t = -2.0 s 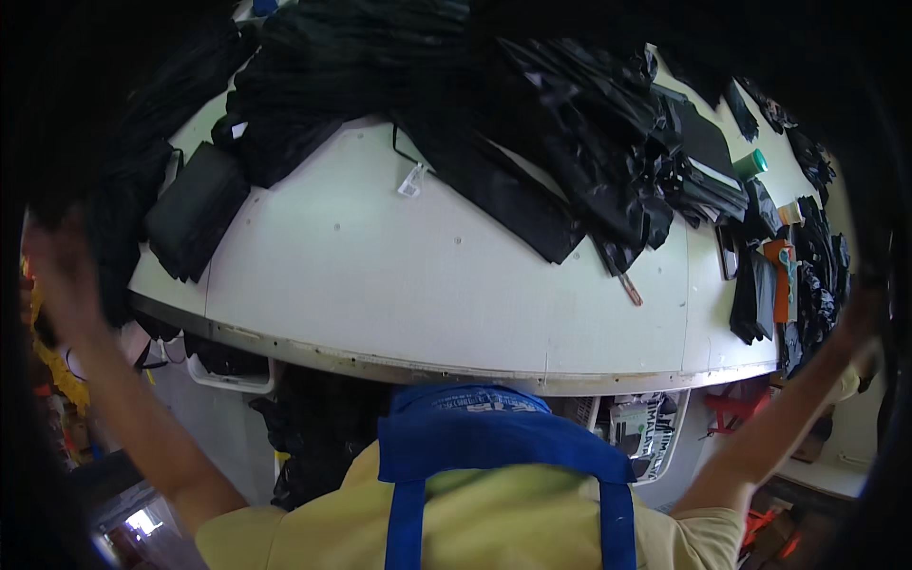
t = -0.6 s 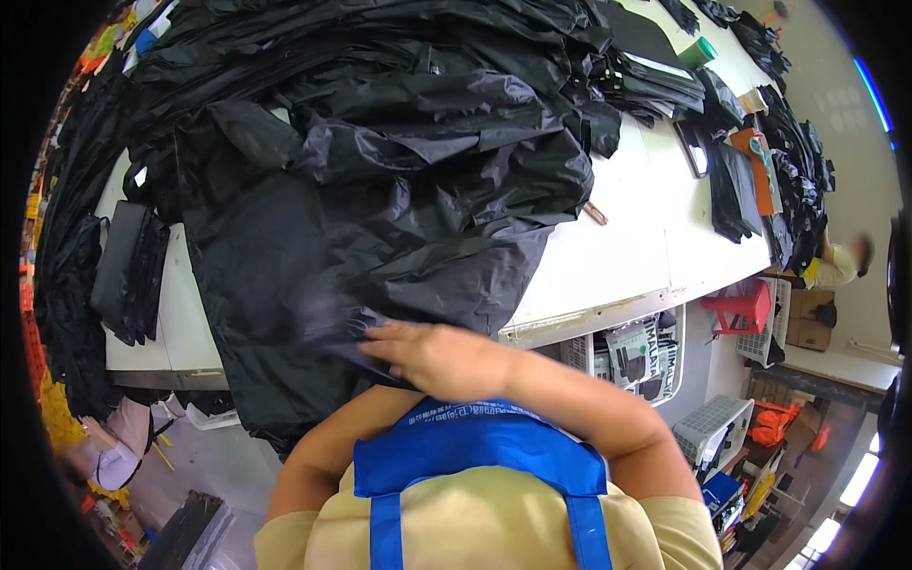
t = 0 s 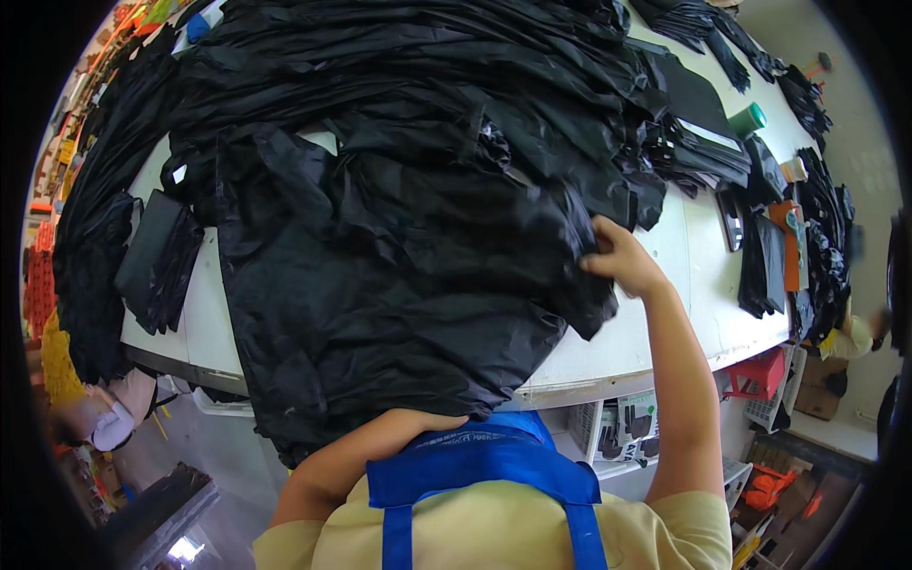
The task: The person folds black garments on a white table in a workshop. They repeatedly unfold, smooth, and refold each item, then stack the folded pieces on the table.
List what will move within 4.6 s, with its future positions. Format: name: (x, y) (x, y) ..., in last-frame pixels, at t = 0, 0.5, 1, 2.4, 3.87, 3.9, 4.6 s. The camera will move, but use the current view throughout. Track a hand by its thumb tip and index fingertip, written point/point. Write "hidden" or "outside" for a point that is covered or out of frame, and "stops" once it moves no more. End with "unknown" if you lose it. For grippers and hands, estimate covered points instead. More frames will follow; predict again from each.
black nylon jacket: (392, 292) (404, 273) (415, 211) (437, 226) (479, 264) (479, 265) (426, 274)
left hand: (461, 413)/(466, 402) (294, 167)/(280, 139) (233, 132)/(238, 123) (286, 241)/(273, 207) (549, 278)/(526, 215) (546, 282)/(525, 218) (339, 362)/(308, 352)
right hand: (590, 260)/(591, 237) (566, 178)/(585, 152) (767, 42)/(766, 36) (609, 238)/(613, 205) (622, 266)/(634, 236) (622, 266)/(634, 237) (562, 348)/(564, 333)

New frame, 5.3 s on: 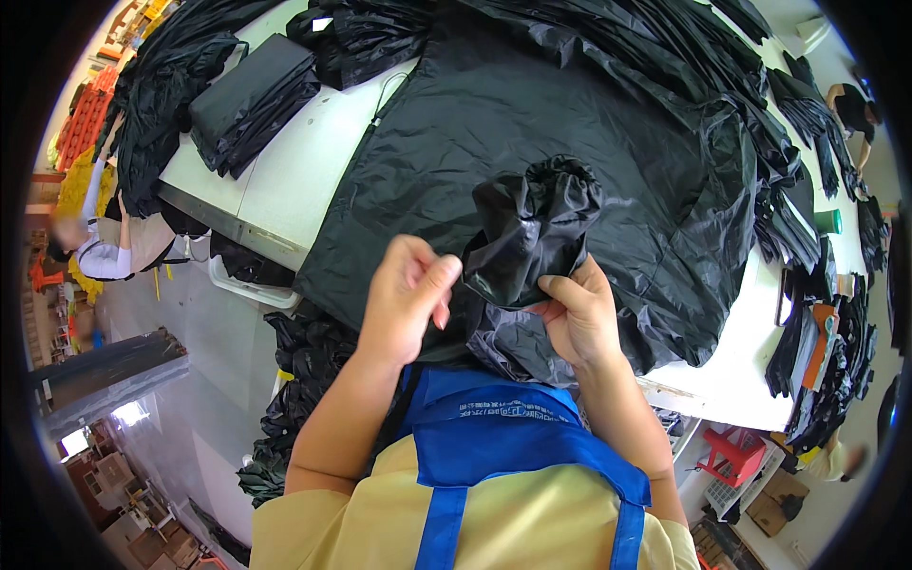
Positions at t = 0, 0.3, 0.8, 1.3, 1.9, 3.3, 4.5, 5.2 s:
black nylon jacket: (534, 199) (539, 196) (595, 226) (622, 223) (634, 226) (636, 233) (639, 218) (629, 222)
left hand: (455, 260)/(438, 260) (482, 259)/(489, 273) (543, 294)/(540, 272) (566, 325)/(559, 311) (603, 291)/(610, 300) (653, 307)/(653, 302) (663, 352)/(668, 312) (643, 371)/(654, 326)
right hand: (543, 279)/(536, 240) (569, 292)/(568, 251) (716, 316)/(722, 323) (703, 314)/(715, 296) (700, 302)/(702, 297) (686, 348)/(695, 340) (682, 344)/(683, 316) (666, 357)/(676, 357)

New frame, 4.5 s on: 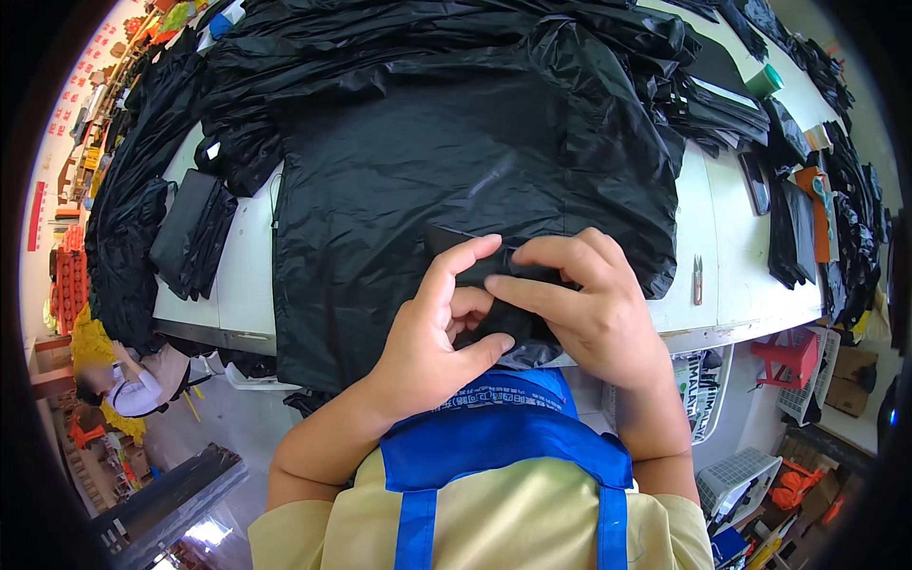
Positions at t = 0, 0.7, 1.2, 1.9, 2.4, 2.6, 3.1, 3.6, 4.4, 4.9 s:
black nylon jacket: (470, 199) (469, 206) (451, 199) (434, 206) (421, 214) (426, 214) (440, 218) (424, 225) (435, 222) (436, 202)
left hand: (510, 326)/(507, 282) (519, 348)/(507, 301) (484, 340)/(474, 282) (444, 355)/(456, 297) (385, 326)/(393, 267) (433, 356)/(444, 322) (329, 297)/(322, 278) (287, 322)/(280, 303) (244, 306)/(243, 296) (293, 128)/(278, 110)
right hand: (545, 308)/(511, 282) (532, 328)/(541, 324) (680, 286)/(677, 300) (481, 302)/(487, 268) (520, 309)/(500, 268) (495, 307)/(511, 280) (448, 350)/(449, 301) (521, 375)/(493, 348) (540, 368)/(521, 354) (625, 78)/(644, 85)

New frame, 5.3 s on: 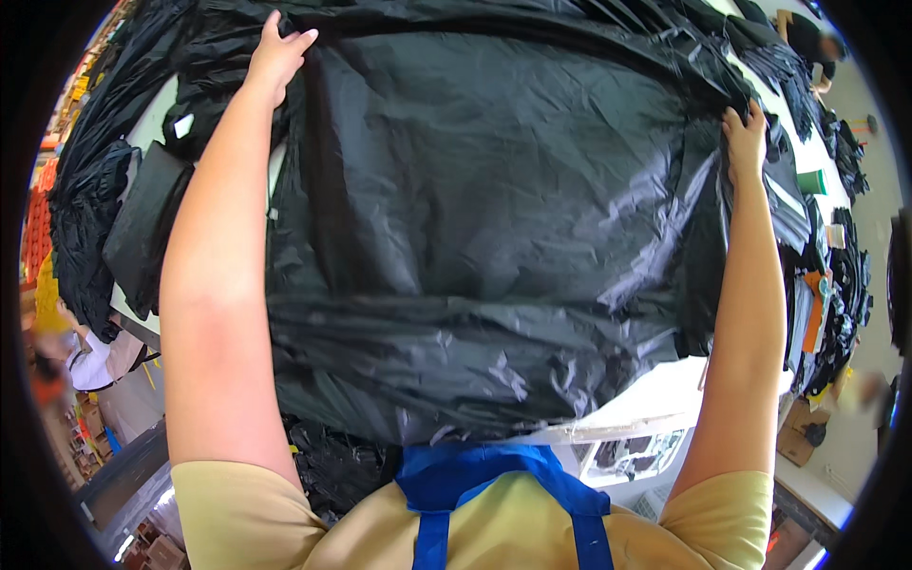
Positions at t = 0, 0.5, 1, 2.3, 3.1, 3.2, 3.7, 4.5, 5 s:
black nylon jacket: (492, 228) (514, 262) (535, 291) (484, 296) (521, 288) (524, 307) (536, 308) (531, 355) (549, 296)
left hand: (304, 38)/(280, 18) (474, 442)/(474, 424) (526, 454)/(529, 447) (320, 410)/(327, 402) (311, 345)/(300, 340) (323, 370)/(312, 360) (358, 419)/(343, 398) (309, 430)/(291, 398) (332, 388)/(323, 368)
right hand: (737, 112)/(750, 105) (667, 360)/(671, 335) (681, 314)/(682, 311) (640, 333)/(663, 317) (606, 383)/(639, 341) (576, 441)/(592, 401) (628, 429)/(630, 405) (696, 383)/(698, 360) (685, 292)/(691, 277)

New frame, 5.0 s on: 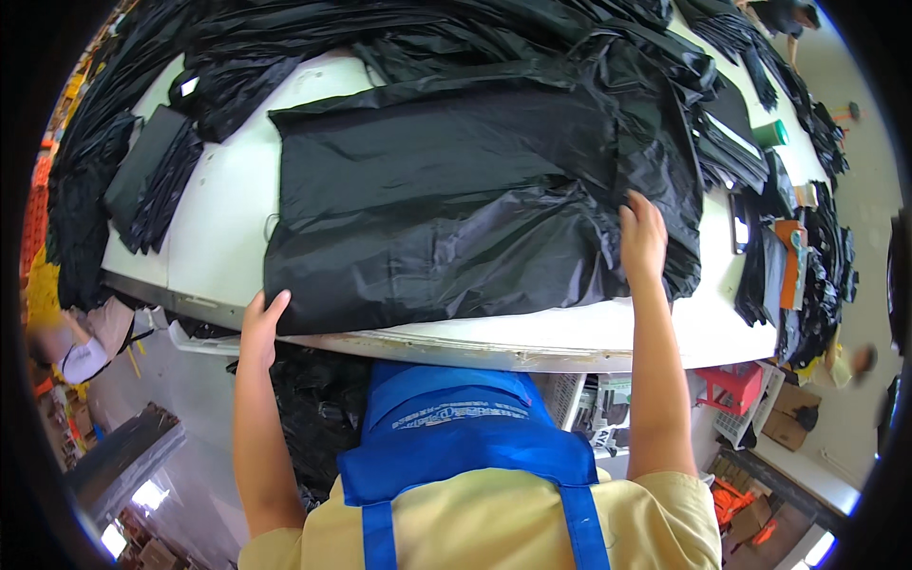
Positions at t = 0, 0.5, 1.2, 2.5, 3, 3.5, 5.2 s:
black nylon jacket: (484, 199) (497, 217) (474, 202) (467, 212) (494, 211) (497, 188) (609, 244)
left hand: (288, 285)/(285, 279) (285, 288)/(272, 283) (362, 150)/(357, 123) (333, 205)/(346, 211) (489, 133)/(472, 133) (512, 90)/(517, 73) (594, 217)/(613, 224)
right hand: (631, 214)/(636, 202) (660, 294)/(667, 304) (642, 125)/(653, 108) (614, 249)/(632, 198) (625, 236)/(626, 230) (564, 191)/(559, 166) (679, 295)/(688, 287)

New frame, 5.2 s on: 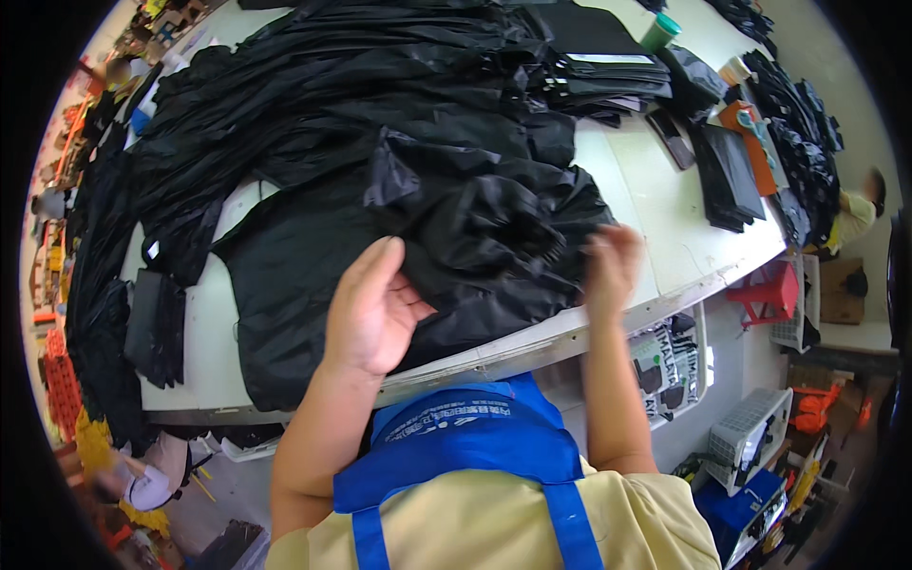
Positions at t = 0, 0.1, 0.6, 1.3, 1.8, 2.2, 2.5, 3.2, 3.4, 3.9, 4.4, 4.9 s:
black nylon jacket: (420, 256) (419, 254) (442, 270) (443, 276) (443, 269) (399, 271) (372, 281) (386, 277) (389, 276) (378, 283) (323, 328) (302, 324)
metal thread snips: hidden hidden (670, 263) (543, 309) (603, 273) (656, 254) (656, 254) (587, 258) (464, 326) (490, 281) (425, 291) (379, 298)
left hand: (389, 244)/(417, 238) (419, 237)/(456, 232) (497, 280)/(495, 241) (507, 303)/(488, 242) (502, 296)/(483, 237) (425, 322)/(376, 297) (392, 332)/(345, 304) (366, 345)/(331, 321) (359, 355)/(333, 324) (353, 364)/(333, 341) (438, 329)/(429, 325) (403, 349)/(399, 341)
right hand: (602, 248)/(610, 235) (634, 283)/(652, 265) (663, 294)/(658, 266) (535, 331)/(560, 290) (607, 276)/(618, 256) (557, 247)/(527, 227) (535, 264)/(532, 230) (561, 273)/(573, 286) (451, 340)/(449, 326) (471, 320)/(469, 324) (459, 309)/(449, 295) (416, 325)/(418, 323)

